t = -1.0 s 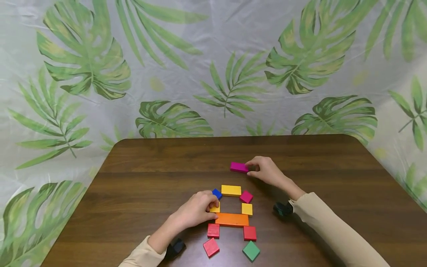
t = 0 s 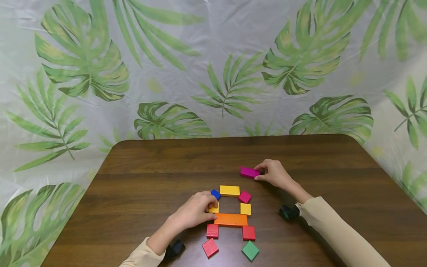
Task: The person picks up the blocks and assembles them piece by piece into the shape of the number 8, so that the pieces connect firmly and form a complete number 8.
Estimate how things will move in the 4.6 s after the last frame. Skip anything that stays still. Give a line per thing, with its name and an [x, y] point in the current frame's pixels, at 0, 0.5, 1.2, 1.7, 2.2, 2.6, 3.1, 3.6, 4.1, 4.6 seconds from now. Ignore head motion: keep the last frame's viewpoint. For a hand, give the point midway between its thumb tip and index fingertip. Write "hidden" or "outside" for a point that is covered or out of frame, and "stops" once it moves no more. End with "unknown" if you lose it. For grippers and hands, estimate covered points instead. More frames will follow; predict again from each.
magenta rectangular block: [250, 173] [257, 180] [259, 182] [270, 197] [279, 219] [285, 250] [264, 262] outside [229, 266] [228, 257]
right hand: [257, 174] [265, 178] [265, 182] [276, 196] [283, 218] [290, 250] unknown

